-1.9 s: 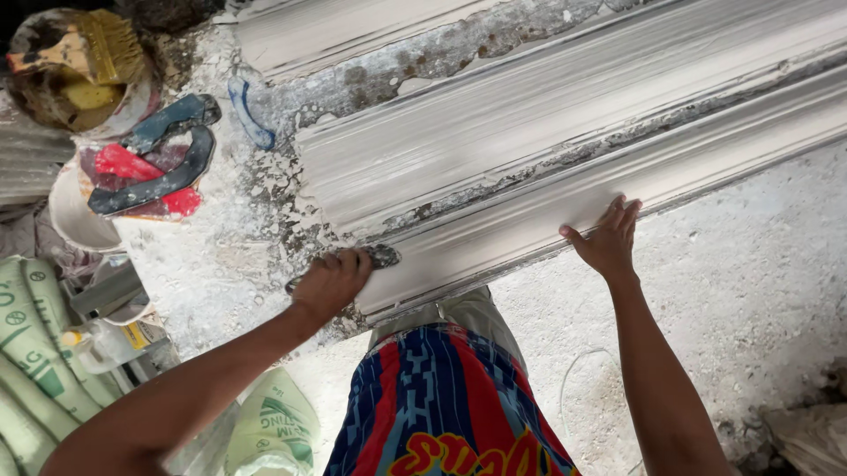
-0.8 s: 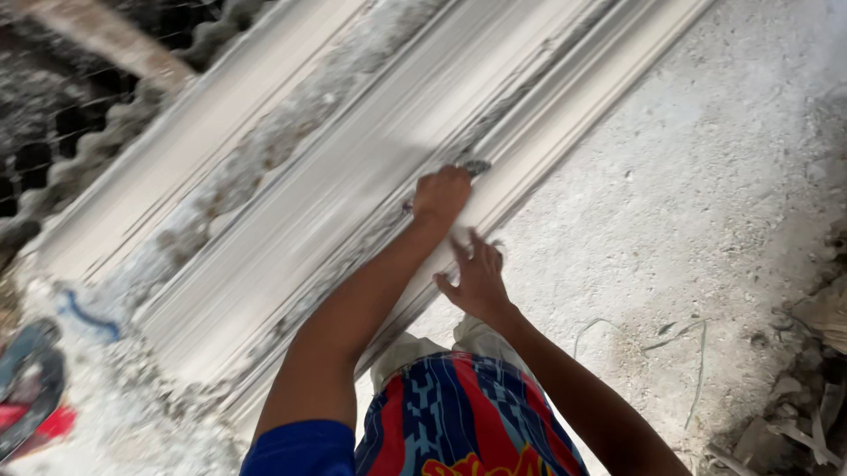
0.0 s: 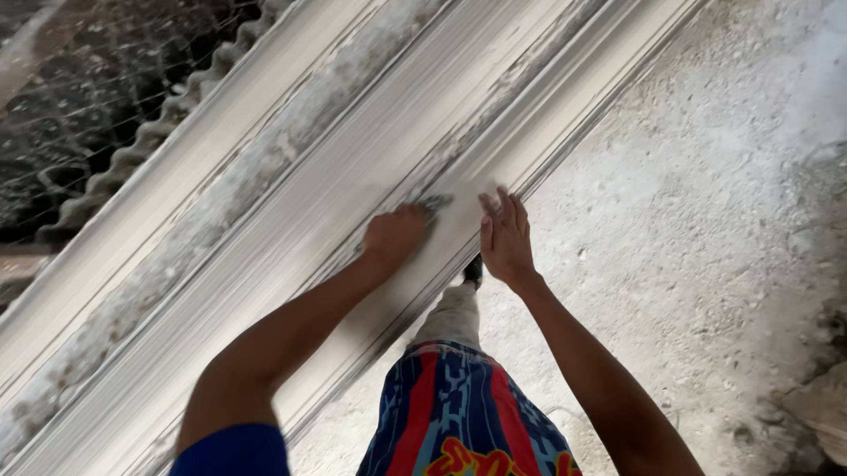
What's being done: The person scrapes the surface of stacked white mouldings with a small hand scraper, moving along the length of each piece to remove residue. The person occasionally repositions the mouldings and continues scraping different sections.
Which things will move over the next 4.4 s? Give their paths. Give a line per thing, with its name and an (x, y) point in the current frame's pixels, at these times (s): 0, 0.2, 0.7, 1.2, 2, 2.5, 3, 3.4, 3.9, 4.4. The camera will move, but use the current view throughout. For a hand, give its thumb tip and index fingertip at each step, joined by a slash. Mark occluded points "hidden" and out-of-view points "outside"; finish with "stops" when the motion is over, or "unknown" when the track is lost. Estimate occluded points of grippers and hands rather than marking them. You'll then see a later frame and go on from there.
small metal scraper with purple handle: (418, 213) (500, 129) (544, 82) outside outside outside outside outside (673, 84) (593, 316)
left hand: (412, 222)/(410, 209) (506, 134)/(501, 135) (540, 82)/(536, 76) outside outside outside outside outside (694, 92)/(668, 90) (608, 302)/(614, 298)
right hand: (485, 220)/(483, 195) (533, 189)/(536, 163) (656, 72)/(666, 41) outside outside outside outside outside (667, 22)/(641, 30) (575, 225)/(562, 234)

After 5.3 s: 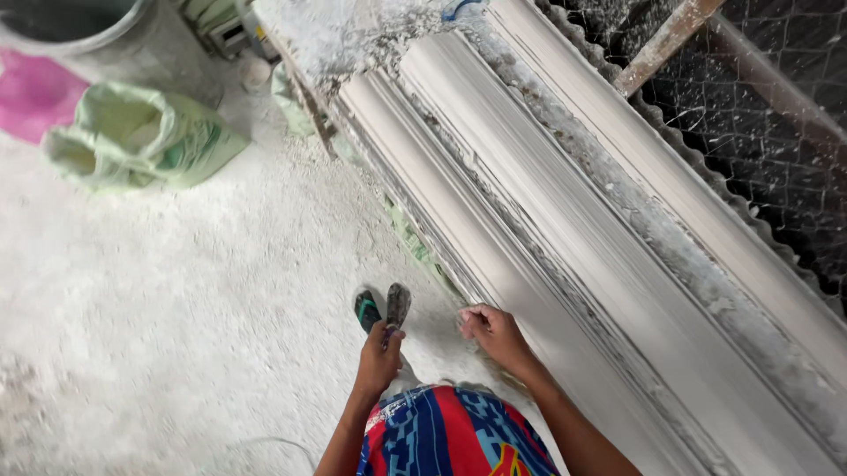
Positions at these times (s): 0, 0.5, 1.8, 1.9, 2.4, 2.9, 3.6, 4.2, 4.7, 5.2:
small metal scraper with purple handle: (394, 317) (395, 130) (507, 95) (500, 65) (469, 41) (483, 48) (475, 57) (483, 67) (480, 59) (484, 57)
curved light-blue plastic piece: (461, 8) (461, 8) outside outside stops
left hand: (400, 333)/(395, 323) (394, 150)/(391, 162) (450, 13)/(448, 11) (456, 11)/(451, 12) (458, 47)/(457, 45) (471, 53)/(471, 49) (459, 63)/(461, 58) (475, 68)/(476, 71) (466, 64)/(468, 59) (475, 58)/(474, 58)
right hand: (465, 316)/(461, 313) (500, 250)/(496, 247) (509, 94)/(507, 100) (506, 57)/(509, 63) (491, 40)/(492, 48) (522, 24)/(528, 30) (511, 34)/(517, 36) (503, 49)/(504, 42) (504, 35)/(505, 40) (506, 35)/(507, 37)

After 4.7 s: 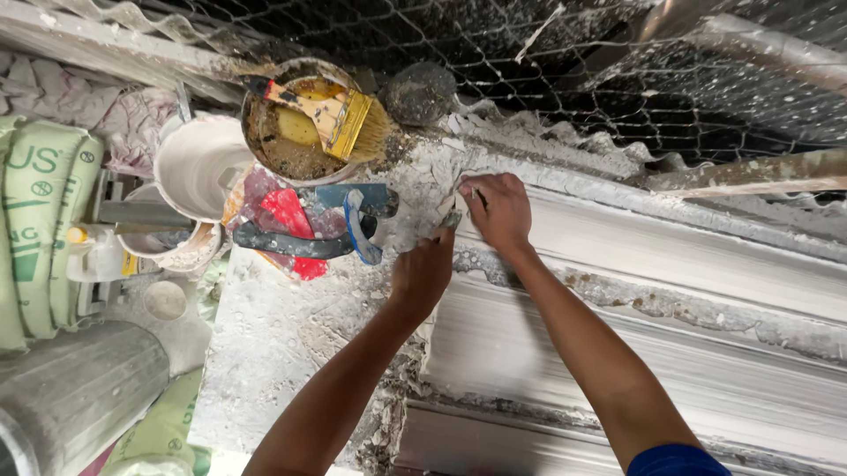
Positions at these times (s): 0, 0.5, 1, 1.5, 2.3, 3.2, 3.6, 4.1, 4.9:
small metal scraper with purple handle: (447, 227) (446, 215) (453, 213) (443, 215) (450, 205) (452, 193) (470, 154) (600, 229) (489, 193)
left hand: (439, 250)/(433, 235) (440, 227)/(434, 222) (451, 236)/(448, 227) (440, 232)/(433, 212) (448, 225)/(444, 207) (436, 199)/(432, 194) (477, 171)/(469, 154) (572, 234)/(556, 205) (452, 200)/(448, 189)
right hand: (463, 190)/(464, 189) (465, 189)/(466, 187) (467, 190)/(467, 186) (472, 188)/(472, 189) (484, 198)/(480, 196) (490, 198)/(484, 194) (488, 215)/(491, 196) (615, 254)/(609, 219) (505, 208)/(488, 181)

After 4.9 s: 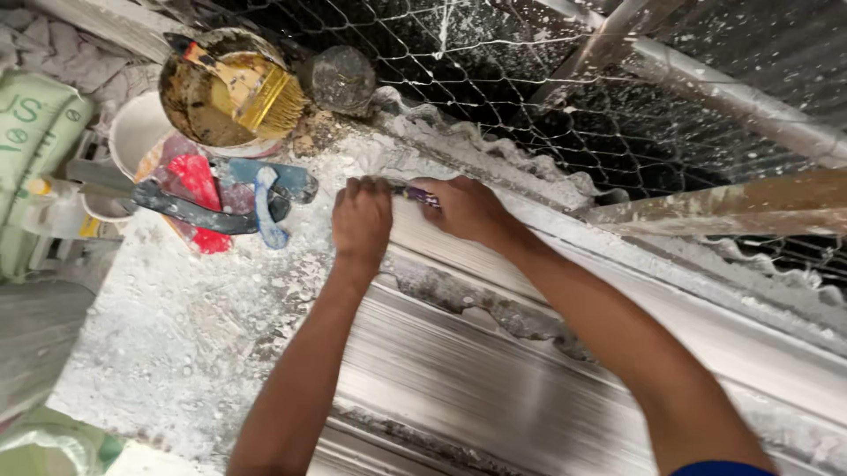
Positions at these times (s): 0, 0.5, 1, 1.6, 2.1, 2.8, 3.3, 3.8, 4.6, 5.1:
small metal scraper with purple handle: (410, 193) (659, 365) (611, 346) (534, 247) (527, 243) (526, 251) (522, 246) (510, 236) (531, 241) (543, 242)
long white plaster moulding: (622, 294) (622, 294) (622, 294) (672, 306) (647, 299) (638, 305) (624, 312) stops
left hand: (380, 197)/(380, 186) (503, 270)/(494, 238) (630, 351)/(624, 342) (531, 253)/(538, 227) (526, 255)/(528, 226) (528, 258)/(531, 230) (531, 247)/(532, 221) (497, 247)/(509, 228) (537, 262)/(534, 244) (537, 256)/(538, 244)
right hand: (423, 211)/(412, 180) (637, 381)/(635, 388) (577, 403)/(597, 370) outside outside outside (663, 311)/(680, 285) (648, 319)/(669, 296) (685, 380)/(772, 386) (680, 375)/(762, 381)

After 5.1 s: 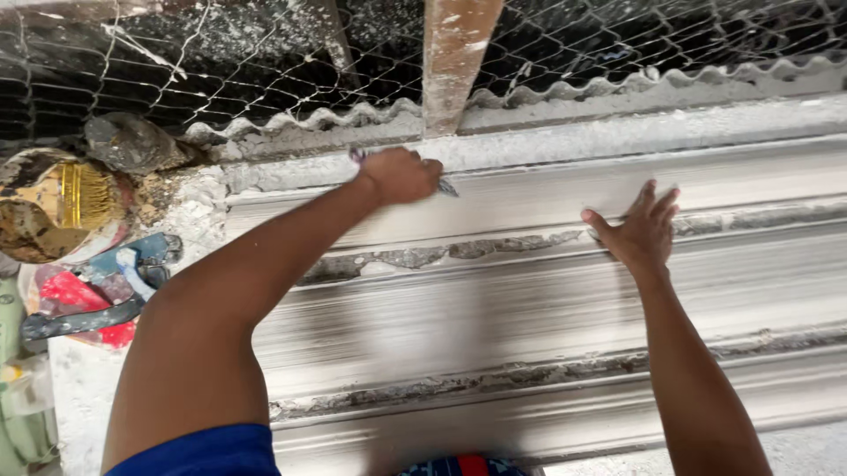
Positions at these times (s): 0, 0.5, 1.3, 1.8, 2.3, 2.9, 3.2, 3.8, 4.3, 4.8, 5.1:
small metal scraper with purple handle: (408, 173) (433, 181) (587, 151) (537, 169) (590, 160) outside (787, 138) outside outside outside outside
left hand: (408, 187)/(406, 177) (436, 197)/(435, 174) (598, 163)/(586, 159) (560, 183)/(561, 161) (606, 179)/(632, 168) outside (784, 159)/(787, 141) outside outside outside outside
right hand: (583, 217)/(656, 182) (581, 214)/(653, 179) (577, 221)/(617, 190) (788, 176)/outside (793, 181)/outside outside outside outside outside outside outside

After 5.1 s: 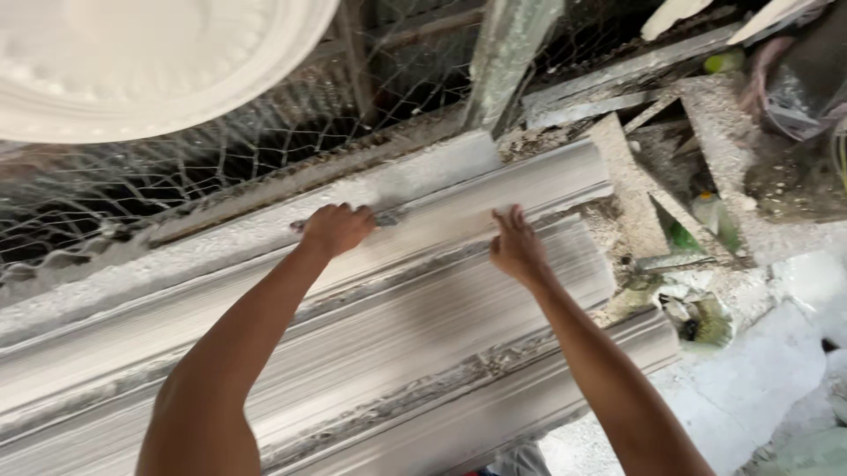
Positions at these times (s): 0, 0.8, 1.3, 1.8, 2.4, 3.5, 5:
small metal scraper with purple handle: (352, 222) (447, 181) (567, 148) (553, 240) (636, 266) (599, 195) (614, 190)
left hand: (358, 231)/(360, 223) (467, 189)/(462, 183) (581, 149)/(566, 154) (548, 216)/(557, 228) (540, 222)/(525, 205) (507, 198)/(471, 183) (512, 193)/(476, 177)
right hand: (496, 237)/(497, 208) (584, 197)/(596, 177) (573, 197)/(588, 186) (562, 256)/(550, 230) (649, 286)/(635, 275) (603, 198)/(593, 196) (616, 198)/(599, 207)

